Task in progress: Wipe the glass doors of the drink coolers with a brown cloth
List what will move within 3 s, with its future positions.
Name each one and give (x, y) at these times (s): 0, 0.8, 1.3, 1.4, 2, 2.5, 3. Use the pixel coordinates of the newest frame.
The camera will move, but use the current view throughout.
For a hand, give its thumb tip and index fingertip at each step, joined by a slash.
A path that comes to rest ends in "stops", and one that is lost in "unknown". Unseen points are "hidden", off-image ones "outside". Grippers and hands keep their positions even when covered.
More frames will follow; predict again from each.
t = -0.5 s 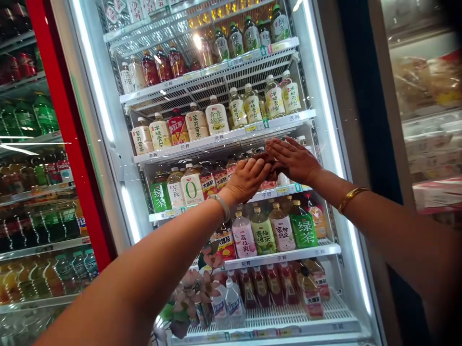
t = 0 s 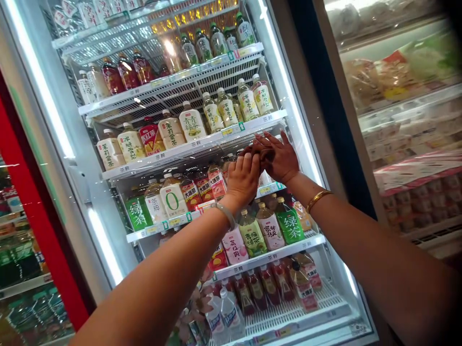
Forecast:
brown cloth: (261, 154) (256, 143) (297, 147) (301, 147) (315, 148) (324, 151) (314, 152)
left hand: (251, 164)/(252, 152) (250, 147)/(248, 139) (285, 139)/(298, 134) (286, 144)/(302, 138) (301, 172)/(295, 150) (299, 176)/(293, 154) (301, 181)/(291, 160)
right hand: (258, 156)/(251, 144) (275, 142)/(267, 130) (296, 161)/(298, 137) (294, 166)/(301, 141) (311, 163)/(308, 150) (316, 168)/(316, 154) (305, 171)/(308, 156)

